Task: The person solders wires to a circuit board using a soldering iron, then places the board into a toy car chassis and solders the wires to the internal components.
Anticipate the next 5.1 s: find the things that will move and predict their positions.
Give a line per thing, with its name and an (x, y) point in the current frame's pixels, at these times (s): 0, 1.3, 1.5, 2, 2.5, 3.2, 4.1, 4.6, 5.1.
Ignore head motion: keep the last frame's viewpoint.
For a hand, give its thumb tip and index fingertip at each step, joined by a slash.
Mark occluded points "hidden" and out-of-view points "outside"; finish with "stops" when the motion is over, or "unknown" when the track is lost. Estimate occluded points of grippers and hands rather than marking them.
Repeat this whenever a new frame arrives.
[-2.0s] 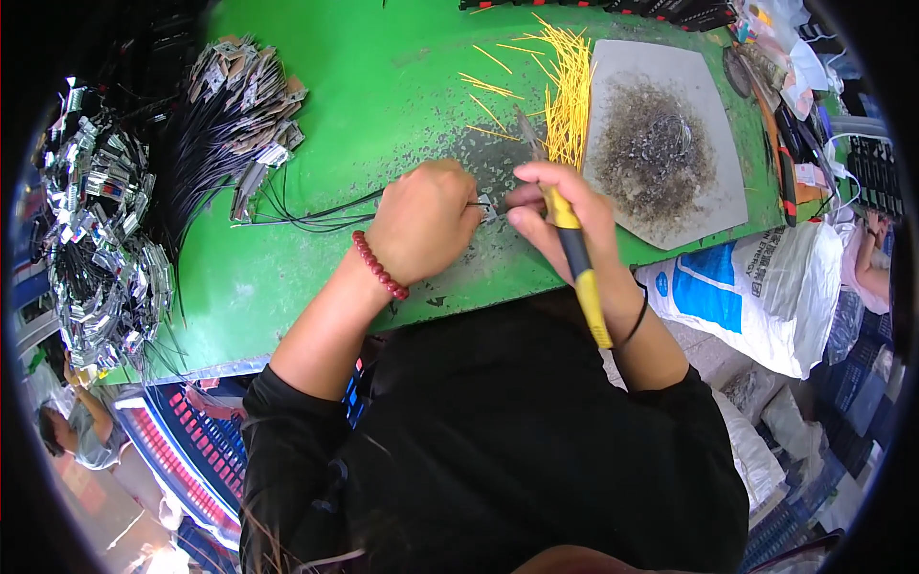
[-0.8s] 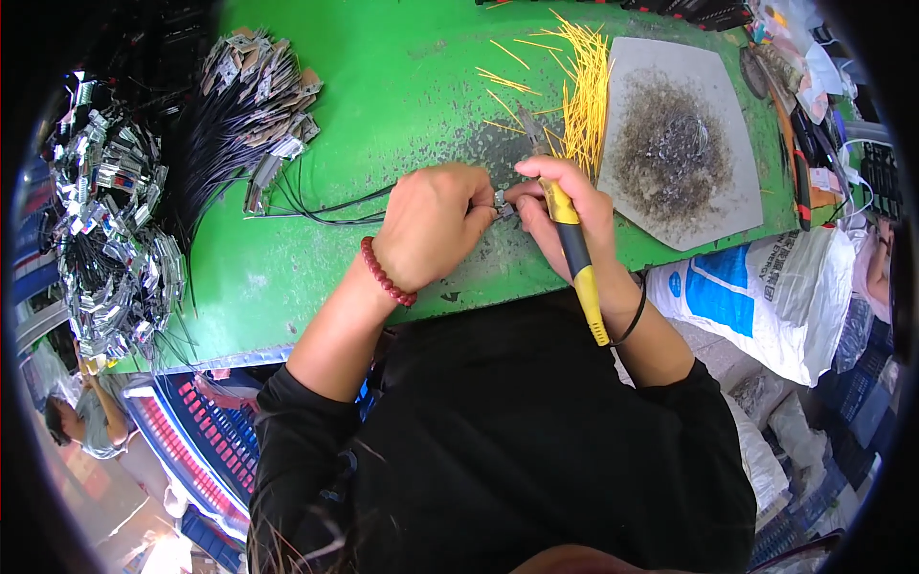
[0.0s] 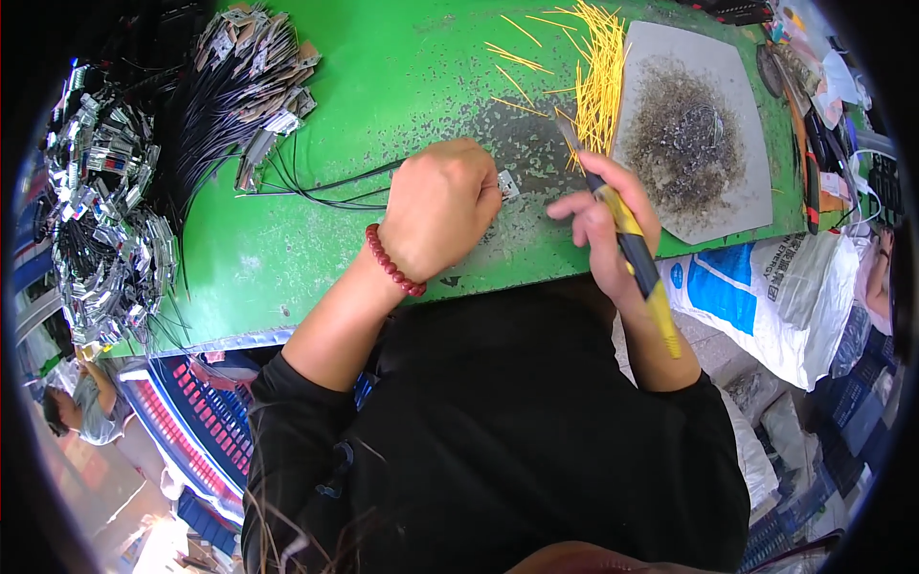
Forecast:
yellow and black soldering iron: (627, 237) (629, 246) (629, 244) (631, 245) (627, 243) (639, 244) (656, 252) (771, 281) (709, 147)
black plastic toy car chassis: hidden hidden hidden hidden hidden hidden outside outside (527, 141)
left hand: (487, 188)/(480, 186) (487, 183)/(478, 185) (488, 185)/(480, 185) (488, 184)/(479, 184) (490, 184)/(476, 181) (489, 184)/(477, 182) outside (350, 155)/(368, 122) (394, 271)/(434, 189)
right hand: (581, 203)/(577, 161) (587, 229)/(601, 217) (588, 229)/(604, 216) (590, 231)/(605, 217) (586, 227)/(599, 216) (600, 224)/(611, 212) (627, 222)/(640, 184) (745, 202)/(786, 205) (659, 99)/(675, 77)

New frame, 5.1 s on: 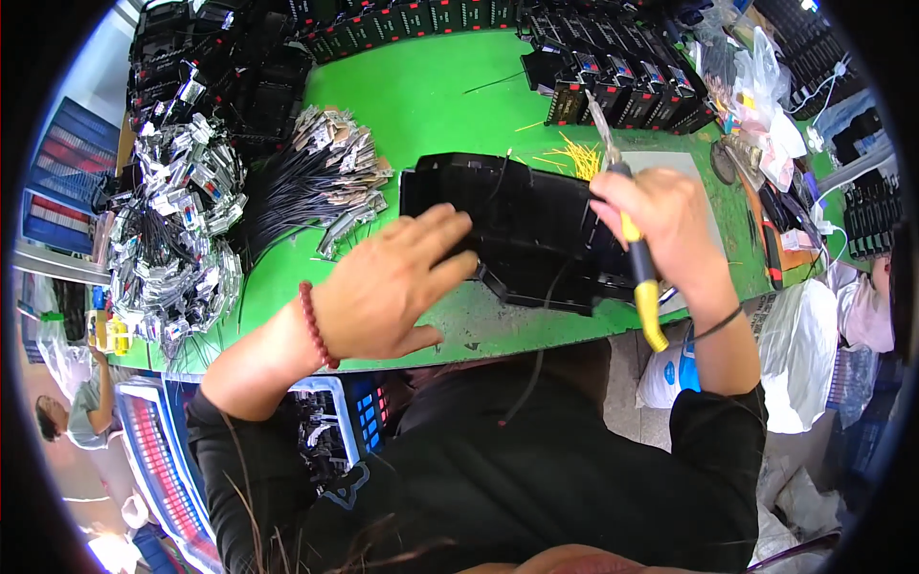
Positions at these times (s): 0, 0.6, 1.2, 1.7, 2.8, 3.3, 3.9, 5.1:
yellow and black soldering iron: (630, 227) (577, 210) (544, 164) (543, 280) (563, 297) stops
black plastic toy car chassis: (520, 230) (480, 214) (462, 188) (458, 197) stops
left hand: (438, 317)/(471, 263) (464, 209)/(458, 179) (484, 243)/(491, 233) (497, 268)/(495, 265) (504, 281)/(502, 275) (501, 281)/(501, 275) stops
right hand: (600, 205)/(602, 189) (561, 178)/(558, 176) (522, 145)/(518, 137) (512, 260)/(520, 237) (525, 278)/(534, 264) (532, 276)/(538, 257) (533, 281)/(539, 264) (532, 278)/(538, 254)

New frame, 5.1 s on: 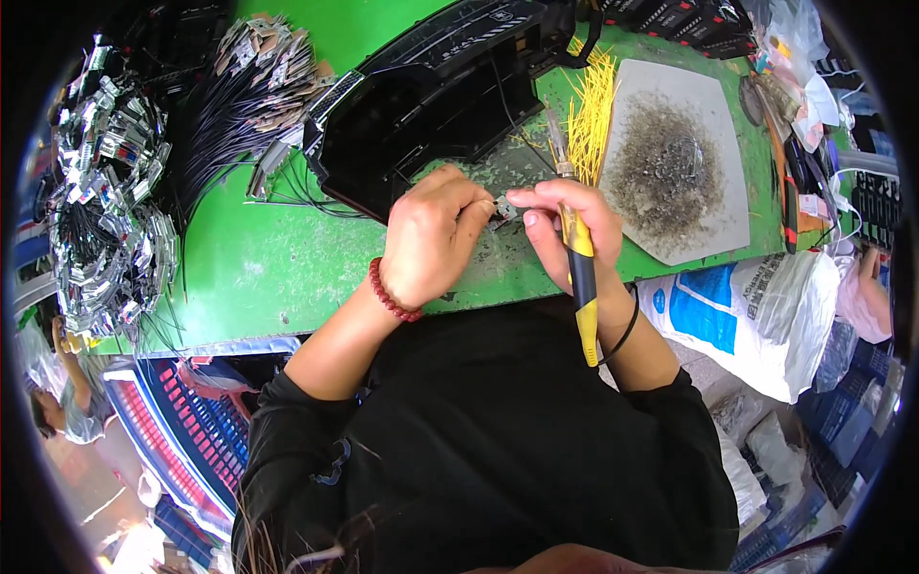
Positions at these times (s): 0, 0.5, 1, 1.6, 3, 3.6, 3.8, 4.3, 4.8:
yellow and black soldering iron: (577, 238) (559, 256) (558, 255) (567, 212) (561, 242) (729, 247) (727, 233) (701, 258) (611, 261)
right hand: (529, 213)/(540, 185) (515, 232)/(519, 214) (515, 227)/(516, 218) (502, 196)/(518, 160) (532, 219)/(533, 186) (714, 216)/(721, 208) (702, 198)/(707, 189) (676, 227)/(679, 216) (569, 249)/(577, 234)

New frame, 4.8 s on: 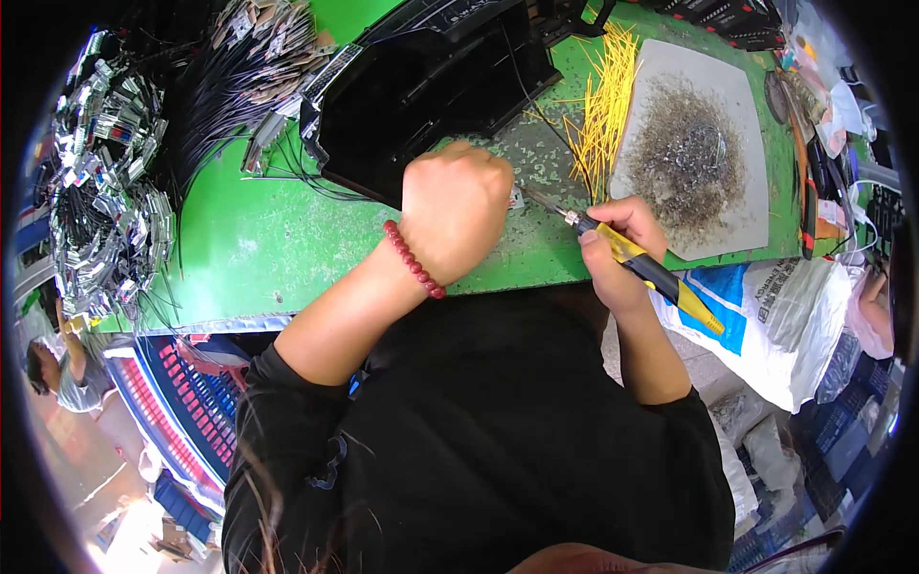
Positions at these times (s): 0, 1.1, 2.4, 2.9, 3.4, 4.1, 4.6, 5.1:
yellow and black soldering iron: (625, 251) (620, 247) (630, 254) (619, 253) (614, 248) (557, 264) (559, 264) (553, 240)
right hand: (581, 235)/(590, 219) (576, 232)/(586, 214) (586, 234)/(596, 219) (576, 236)/(586, 220) (573, 232)/(592, 194) (541, 248)/(524, 229) (540, 239)/(527, 229) (531, 224)/(515, 205)

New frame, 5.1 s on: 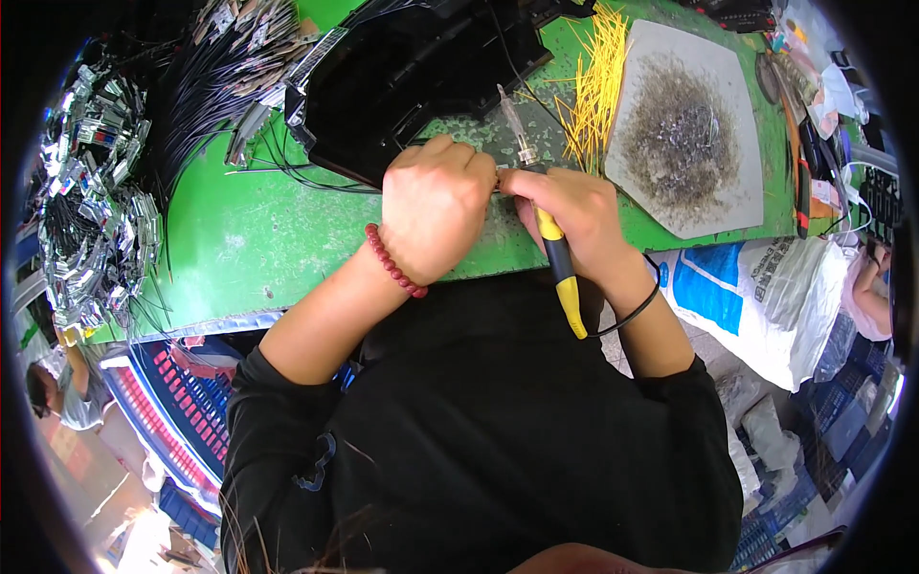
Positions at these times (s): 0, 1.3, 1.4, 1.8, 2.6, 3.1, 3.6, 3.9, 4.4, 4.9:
yellow and black soldering iron: (547, 221) (607, 243) (608, 241) (618, 240) (610, 230) (589, 219) (615, 190) (620, 245) (637, 217) (631, 210)
small circuit board with black wires: (500, 181) hidden hidden (503, 178) (504, 177) (525, 167) (514, 162) (516, 165) hidden hidden
right hand: (524, 205)/(507, 186) (567, 223)/(576, 205) (563, 223)/(572, 206) (577, 222)/(587, 204) (566, 214)/(590, 174) (534, 180)/(547, 156) (577, 149)/(588, 120) (576, 216)/(591, 185) (577, 185)/(597, 145) (556, 210)/(598, 152)

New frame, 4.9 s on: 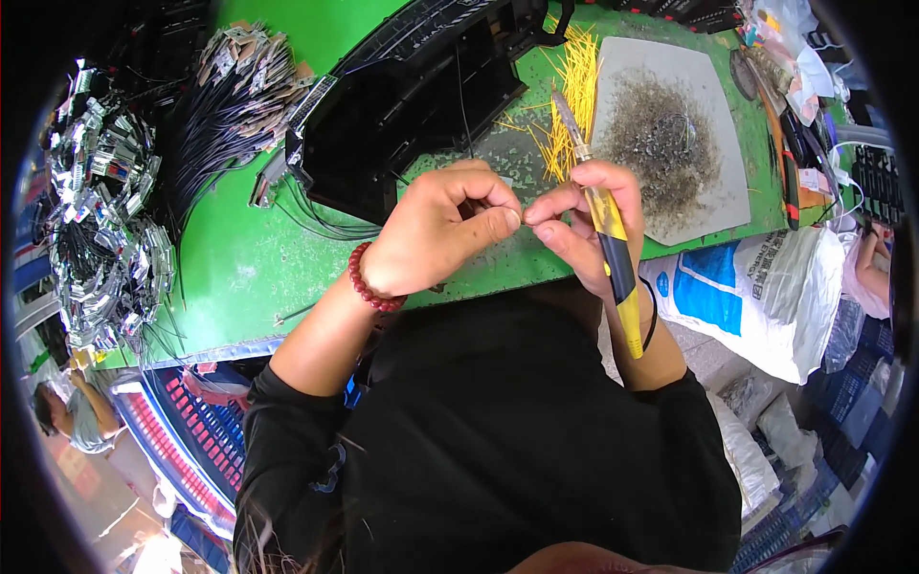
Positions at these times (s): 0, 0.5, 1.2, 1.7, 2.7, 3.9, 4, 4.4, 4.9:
yellow and black soldering iron: (607, 222) (589, 227) (631, 252) (614, 256) (608, 257) (727, 204) (727, 203) (727, 201) (726, 224)
left hand: (517, 221)/(510, 217) (513, 226)/(506, 221) (491, 199)/(485, 197) (491, 196)/(484, 197) unknown
right hand: (538, 229)/(571, 172) (529, 225)/(555, 182) (592, 232)/(595, 212) (570, 241)/(583, 227) (566, 248)/(581, 229) (698, 167)/(706, 170) unknown

